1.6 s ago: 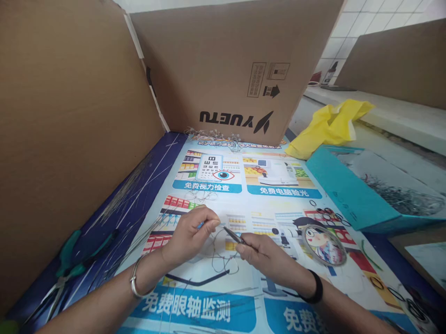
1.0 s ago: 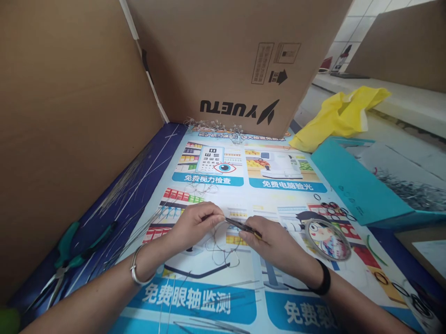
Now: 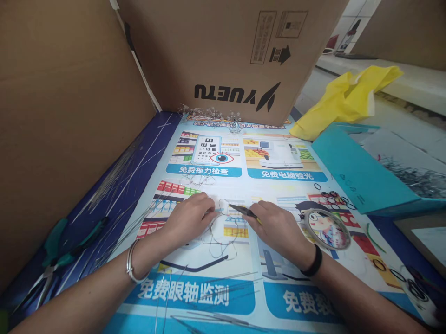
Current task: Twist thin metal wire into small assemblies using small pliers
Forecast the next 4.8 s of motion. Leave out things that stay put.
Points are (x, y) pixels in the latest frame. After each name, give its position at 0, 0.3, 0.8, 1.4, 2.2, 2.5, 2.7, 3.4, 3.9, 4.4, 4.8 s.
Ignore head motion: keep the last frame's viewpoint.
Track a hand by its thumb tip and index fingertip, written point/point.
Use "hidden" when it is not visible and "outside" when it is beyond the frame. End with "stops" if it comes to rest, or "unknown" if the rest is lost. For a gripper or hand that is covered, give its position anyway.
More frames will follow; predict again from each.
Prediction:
left hand: (216, 212)/(211, 215) (214, 211)/(210, 216) (212, 209)/(211, 214) (212, 209)/(211, 213) (213, 211)/(217, 209) (213, 211)/(215, 215) (213, 212)/(214, 218) (218, 207)/(221, 209) (215, 205)/(213, 212) (217, 200)/(213, 208) (219, 204)/(215, 211)

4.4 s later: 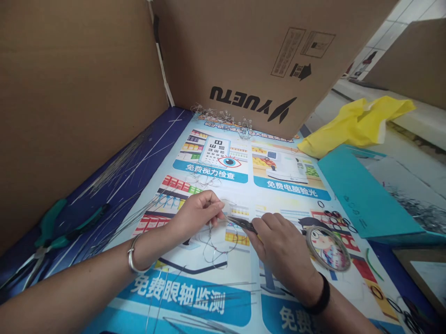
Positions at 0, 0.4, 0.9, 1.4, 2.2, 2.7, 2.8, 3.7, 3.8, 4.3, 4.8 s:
small pliers with yellow and black handles: (247, 225) (247, 226) (246, 226) (245, 226) (245, 228) (246, 229) (246, 229) (249, 225) (250, 226) (252, 234) (250, 235)
left hand: (225, 203)/(219, 210) (226, 207)/(221, 214) (225, 213)/(222, 217) (224, 213)/(221, 218) (224, 216)/(220, 215) (230, 214)/(220, 211) (230, 214)/(220, 211) (223, 209)/(223, 215) (223, 211)/(222, 215) (222, 213)/(221, 219) (222, 214)/(221, 220)
right hand: (249, 229)/(255, 233) (249, 229)/(254, 231) (248, 230)/(253, 231) (248, 230)/(253, 233) (245, 230)/(250, 234) (244, 231)/(247, 235) (244, 231)/(247, 234) (249, 229)/(254, 231) (250, 229)/(255, 230) (255, 236)/(260, 237) (257, 238)/(260, 240)

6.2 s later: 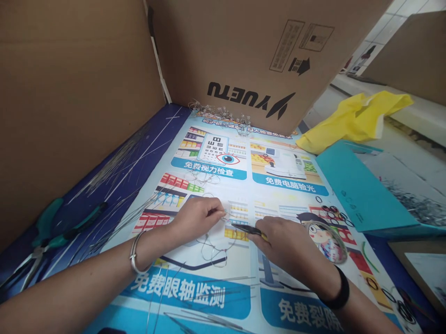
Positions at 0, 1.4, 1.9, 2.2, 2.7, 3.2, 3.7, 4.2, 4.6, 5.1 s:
looped thin wire assembly: (216, 238) (215, 235) (212, 236) (211, 237) (212, 238) (211, 240) (221, 244) (224, 252) (229, 254) (234, 256)
left hand: (222, 213)/(219, 219) (220, 208)/(216, 215) (221, 209)/(217, 215) (220, 209)/(216, 215) (220, 209)/(217, 214) (220, 210)/(216, 216) (221, 209)/(215, 215) (214, 224)/(208, 230) (216, 242)/(208, 248) (219, 239)/(215, 243)
right hand: (253, 232)/(261, 236) (254, 229)/(261, 232) (250, 235)/(258, 238) (249, 234)/(258, 238) (254, 233)/(265, 243) (247, 233)/(258, 240) (250, 233)/(258, 239) (255, 237)/(264, 241) (254, 240)/(263, 244) (256, 240)/(265, 245)

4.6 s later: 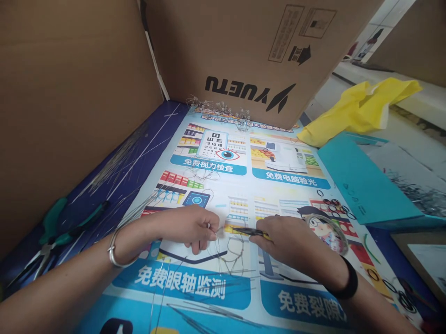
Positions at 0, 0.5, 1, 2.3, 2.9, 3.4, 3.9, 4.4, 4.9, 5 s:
small pliers with yellow and black handles: (254, 232) (255, 233) (255, 228) (255, 221) (255, 221) (249, 223) (246, 224) (243, 224) stops
looped thin wire assembly: (229, 249) (233, 250) (228, 244) (229, 236) (231, 237) (230, 237) (231, 237) (231, 238) stops
left hand: (216, 237)/(209, 243) (219, 234)/(215, 238) (222, 215)/(217, 219) (222, 210)/(216, 217) (224, 207)/(216, 213) (224, 206)/(218, 213) (224, 206)/(218, 212) (224, 206)/(217, 212) (224, 216)/(218, 217) (222, 217)/(216, 217)
right hand: (254, 234)/(264, 238) (256, 235)/(266, 239) (257, 231)/(264, 234) (256, 224)/(263, 228) (256, 224)/(263, 227) (250, 226)/(256, 227) (244, 227)/(252, 228) (242, 228)/(250, 229) stops

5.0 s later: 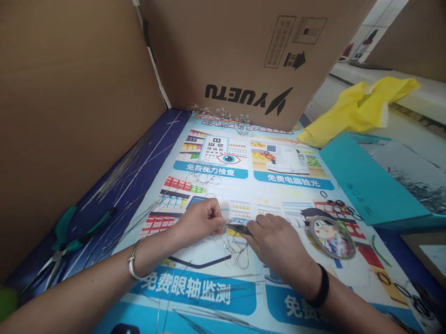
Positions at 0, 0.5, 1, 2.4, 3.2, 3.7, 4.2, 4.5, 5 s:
left hand: (225, 221)/(219, 221) (225, 219)/(217, 216) (227, 216)/(218, 215) (225, 218)/(218, 219) (222, 219)/(216, 220) (222, 230)/(224, 236) (221, 223)/(216, 231) (220, 220)/(213, 228) (220, 219)/(213, 228)
right hand: (247, 233)/(253, 235) (248, 232)/(253, 234) (248, 230)/(255, 231) (255, 224)/(252, 224) (252, 227)/(251, 228) stops

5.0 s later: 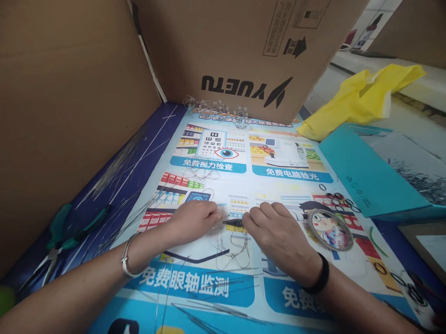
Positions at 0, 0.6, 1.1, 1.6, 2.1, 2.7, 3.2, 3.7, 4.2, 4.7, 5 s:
small pliers with yellow and black handles: (242, 223) (245, 220) (245, 228) (244, 227) (243, 228) (244, 227) (244, 226) (245, 225) (245, 228) (249, 220) (252, 217)
looped thin wire assembly: (233, 246) (234, 242) (235, 243) (234, 242) (234, 244) (231, 242) (231, 241) (232, 239) stops
left hand: (218, 214)/(210, 223) (217, 212)/(209, 222) (218, 213)/(210, 223) (219, 212)/(211, 222) (219, 213)/(211, 222) (218, 211)/(211, 219) (217, 209)/(209, 217) (216, 208)/(208, 215) (220, 202)/(214, 212) (222, 208)/(220, 213) (224, 211)/(221, 215)
right hand: (252, 221)/(250, 224) (255, 220)/(254, 224) (251, 228)/(253, 232) (248, 231)/(252, 231) (248, 230)/(251, 232) (247, 228)/(252, 232) (247, 228)/(252, 231) (249, 227)/(253, 230) (250, 227)/(253, 231) (253, 220)/(258, 224) (253, 220)/(256, 220)

